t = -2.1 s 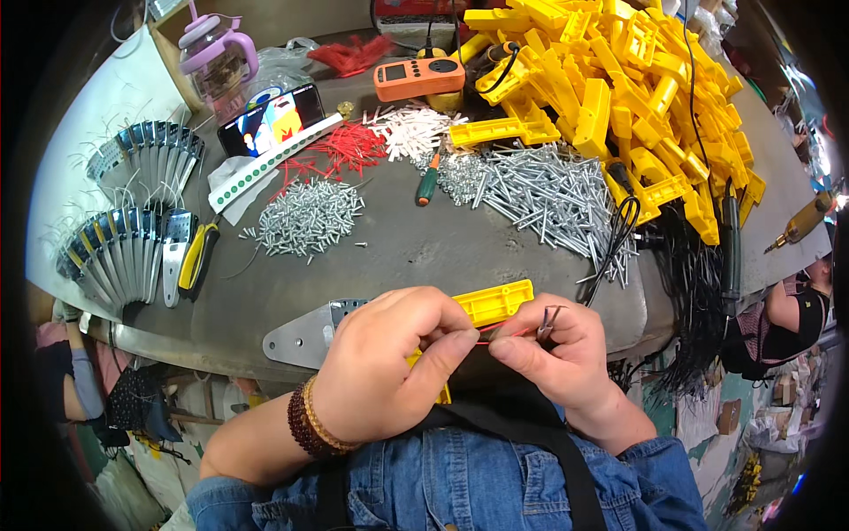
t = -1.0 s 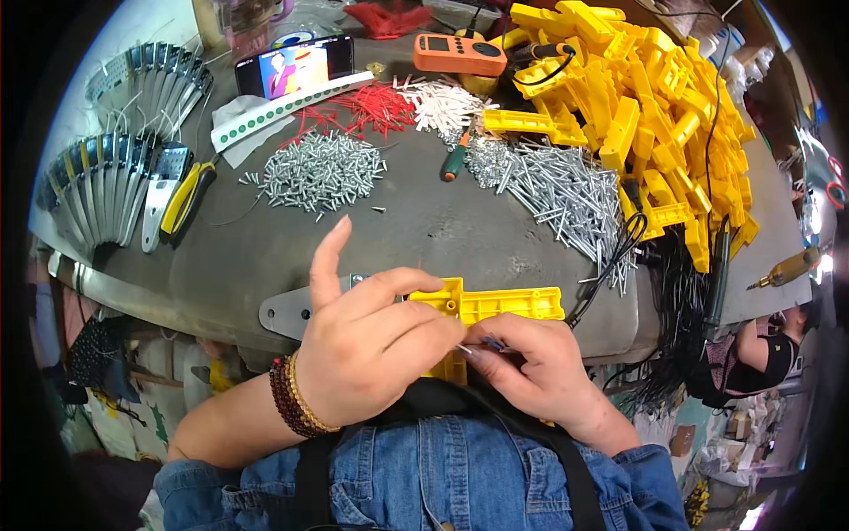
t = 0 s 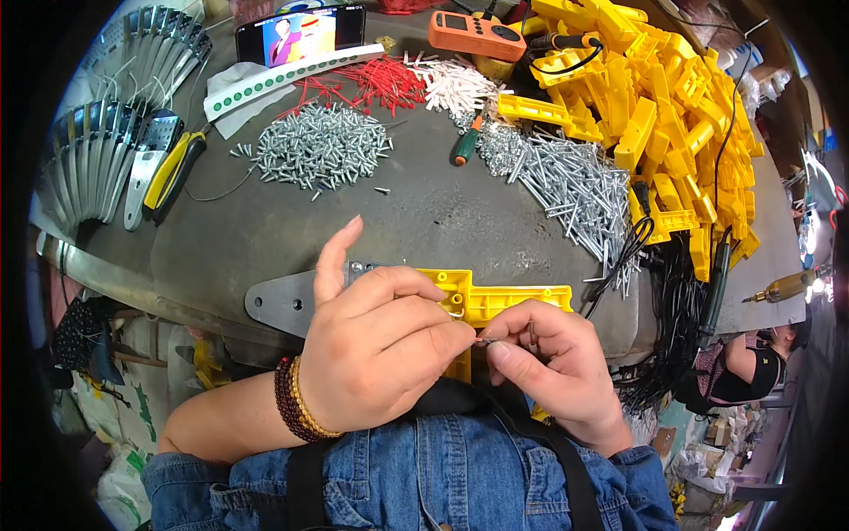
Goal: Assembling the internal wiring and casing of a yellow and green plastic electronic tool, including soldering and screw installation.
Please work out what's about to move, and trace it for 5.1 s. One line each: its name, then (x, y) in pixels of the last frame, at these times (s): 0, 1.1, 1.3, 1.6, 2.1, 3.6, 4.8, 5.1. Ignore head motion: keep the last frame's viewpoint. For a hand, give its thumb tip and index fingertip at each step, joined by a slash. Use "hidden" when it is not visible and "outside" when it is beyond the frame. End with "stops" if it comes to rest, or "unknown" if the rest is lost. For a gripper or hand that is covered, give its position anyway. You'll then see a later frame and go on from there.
black power cord: (613, 272) (607, 273) (605, 271) (609, 273) (610, 272) (649, 275) (632, 269) (627, 268)
left hand: (450, 345)/(456, 336) (443, 349)/(456, 337) (442, 353)/(455, 341) (439, 358)/(454, 347) (450, 369)/(456, 352) (429, 324)/(465, 281) (437, 318)/(453, 310) (431, 318)/(453, 311)
right hand: (491, 350)/(481, 339) (490, 352)/(496, 343) (492, 363)/(499, 358) (489, 350)/(495, 333) (487, 367)/(485, 351) (515, 356)/(516, 328) (489, 324)/(485, 312) (492, 317)/(489, 309)

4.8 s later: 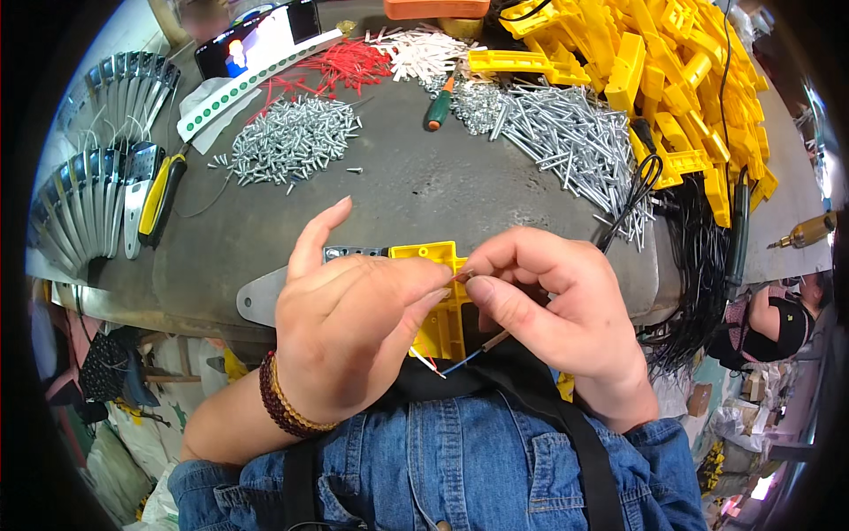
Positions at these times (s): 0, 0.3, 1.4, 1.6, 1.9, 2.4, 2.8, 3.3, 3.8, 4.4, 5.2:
black power cord: (626, 212) (617, 211) (601, 208) (607, 212) (600, 206) (623, 199) (625, 179) (585, 227) stops
black and orange soldering iron: outside outside outside outside outside outside outside outside outside (529, 112) (527, 112)
thin solder wire: (210, 204) (210, 204) (210, 204) (210, 204) (210, 204) (210, 204) (210, 204) hidden hidden (237, 214) (234, 205)
left hand: (422, 294)/(432, 283) (415, 295)/(433, 285) (434, 301)/(442, 291) (436, 299)/(444, 290) (439, 298)/(444, 290) (456, 306)/(456, 295) (446, 332)/(437, 245) (310, 164)/(308, 112) (306, 123)/(301, 115) (343, 268)/(347, 260) (350, 259)/(360, 247)
right hand: (476, 294)/(473, 281) (477, 286)/(475, 278) (486, 312)/(491, 301) (494, 286)/(500, 277) (488, 310)/(486, 292) (501, 307)/(497, 292) (507, 293)/(499, 278) (604, 14)/outside outside (592, 36)/(562, 47) (599, 36)/(556, 37)

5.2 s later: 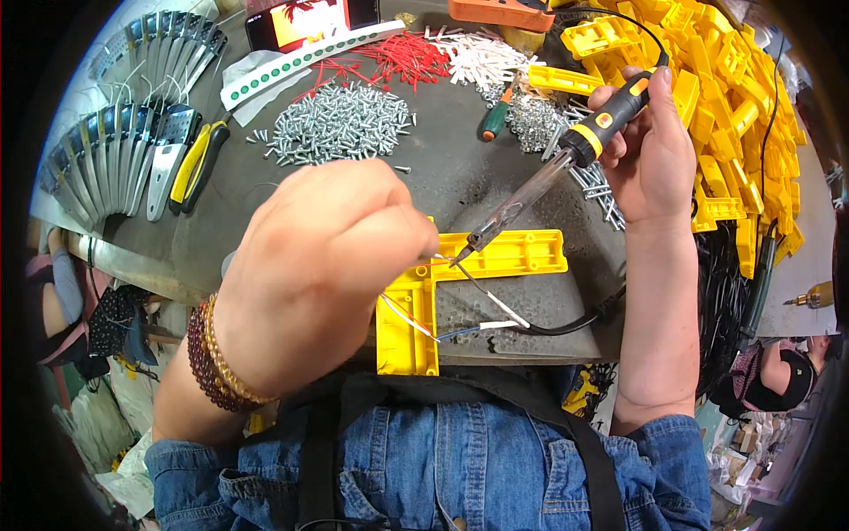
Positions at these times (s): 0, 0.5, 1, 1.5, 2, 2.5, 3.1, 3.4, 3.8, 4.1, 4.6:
black and orange soldering iron: (586, 139) (584, 141) (585, 141) (609, 142) (561, 187) (555, 186) (673, 65) (647, 0) (586, 7) stops
thin solder wire: (269, 185) (271, 179) (273, 181) (253, 215) (235, 253) (237, 253) (224, 228) (240, 232) (242, 241) (245, 238) (252, 233)
left hand: (391, 263)/(406, 255) (392, 257)/(406, 250) (399, 259)/(413, 250) (393, 296)/(397, 283) (381, 347)/(392, 342) (384, 342)/(395, 335) (320, 313)/(325, 311) (306, 330)/(305, 332) (318, 335)/(321, 341) (355, 334)/(366, 337) (376, 328)/(387, 319)
right hand: (665, 74)/(622, 67) (672, 76)/(629, 75) (674, 76)/(629, 73) (691, 87)/(647, 77) (650, 88)/(593, 85) (650, 90)/(593, 85) (760, 100)/(730, 72) (675, 5)/(672, 1) (682, 28)/outside unknown

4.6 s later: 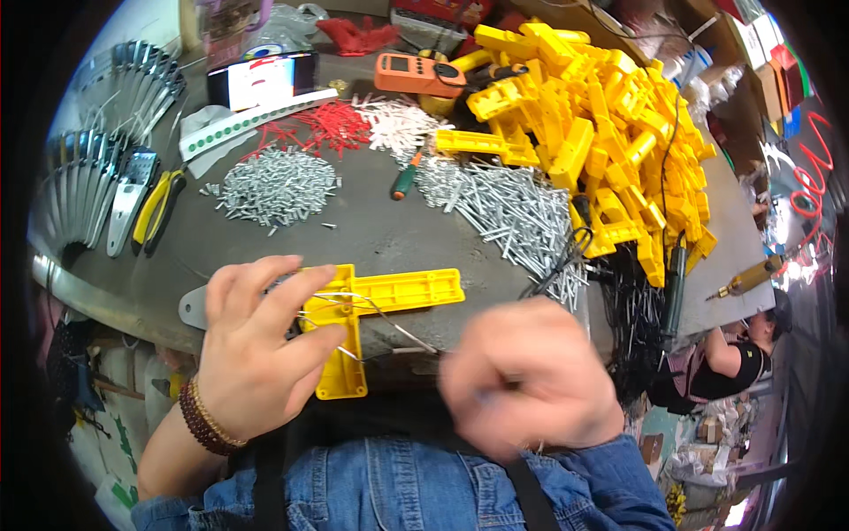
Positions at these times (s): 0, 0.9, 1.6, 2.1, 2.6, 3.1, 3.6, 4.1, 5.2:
black power cord: (550, 276) (523, 269) (536, 272) (530, 268) (507, 305) (507, 305) (507, 305) (507, 305) (550, 273)
green and orange screwdriver: (406, 179) (406, 179) (406, 179) (406, 179) (419, 180) (524, 147) (486, 252) (378, 267) (406, 194)
left hand: (319, 354)/(328, 343) (340, 352)/(324, 345) (263, 209)/(263, 181) (340, 321)/(328, 311) (299, 333)/(291, 323) (346, 296)/(348, 290) (346, 301)/(348, 294) (387, 267)/(375, 162) (360, 400)/(358, 375)
right hand: (497, 428)/(497, 397) (399, 350)/(399, 328) (427, 321)/(433, 310) (401, 310)/(407, 299) (432, 186)/(426, 175) (500, 155)/(492, 139) (559, 176)/(426, 295) (339, 186)/(338, 292) (498, 322)/(492, 299)

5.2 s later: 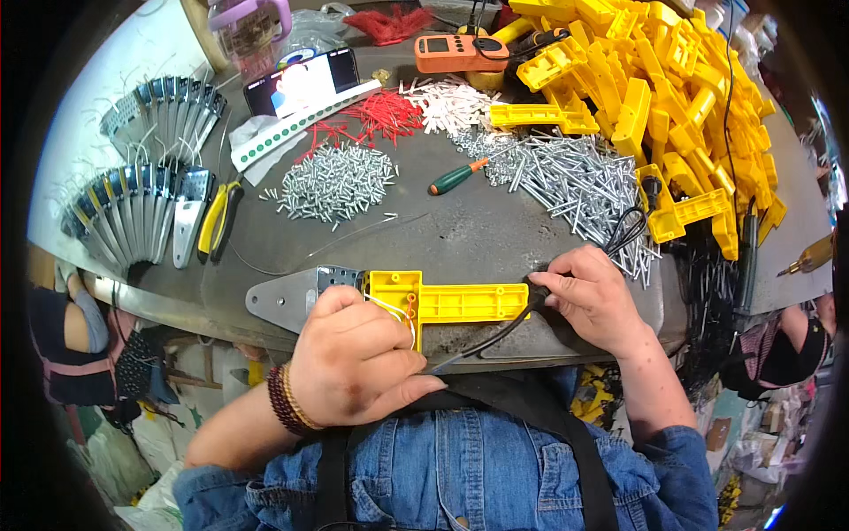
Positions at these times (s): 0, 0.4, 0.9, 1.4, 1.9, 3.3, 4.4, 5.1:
yellow casing half with metal plate: (398, 303) (396, 297) (392, 295) (399, 296) (406, 288) (413, 288) (410, 300) (427, 310)
black power cord: (608, 248) (633, 271) (616, 269) (625, 271) (599, 252) stops
yellow casing cover: (673, 215) (673, 215) (673, 215) (673, 215) (685, 250) (623, 221) (414, 293) (438, 342)
left hand: (420, 386)/(417, 363) (416, 359)/(419, 337) (382, 326)/(390, 290) (384, 327)/(395, 293) (390, 310)/(395, 294) (404, 320)/(432, 282) (399, 314)/(410, 237) (479, 290)/(501, 251)
right hand: (559, 301)/(551, 279) (542, 300)/(536, 281) (528, 299)/(525, 282) (532, 302)/(530, 281) (724, 258)/(713, 236) (550, 244)/(536, 204) (434, 248)/(467, 272) (518, 177)/(519, 176)

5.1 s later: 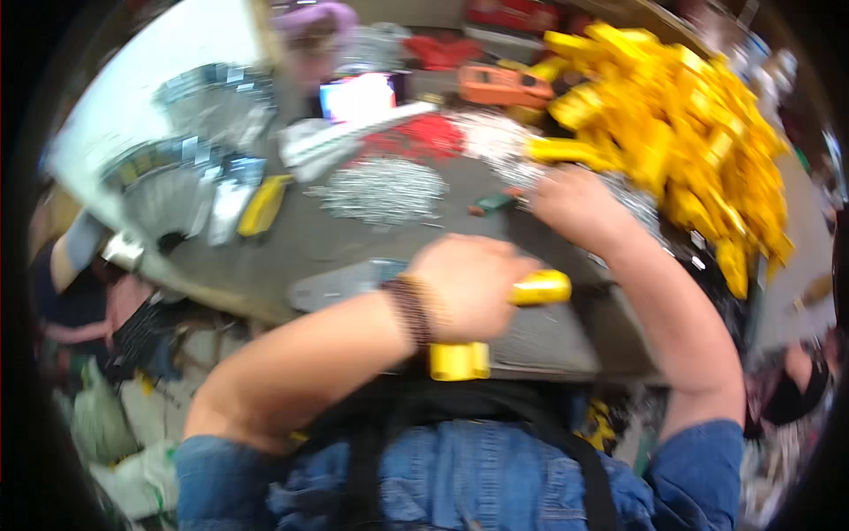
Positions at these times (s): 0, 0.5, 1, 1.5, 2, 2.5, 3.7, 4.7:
yellow casing half with metal plate: (458, 319) (461, 314) (452, 319) (452, 319) (459, 318) (461, 322) (442, 302) (455, 305)
yellow casing cover: (464, 348) (485, 328) (463, 317) (463, 317) (462, 323) (464, 328) (446, 295) (458, 297)
long silver screw: hidden (577, 184) (570, 248) (479, 300) hidden hidden (486, 303) (486, 303)
left hand: (507, 304)/(529, 272) (541, 292)/(532, 243) (519, 261)/(515, 243) (490, 245)/(486, 243) (508, 269)/(523, 246) (516, 273)/(525, 261) (422, 335)/(433, 322) (442, 383)/(484, 324)
right hand: (549, 209)/(550, 208) (578, 197)/(586, 192) (584, 241)/(593, 243) (502, 322)/(503, 312) (516, 324)/(504, 306) (523, 320)/(506, 305) (462, 238)/(453, 221) (504, 318)/(506, 269)

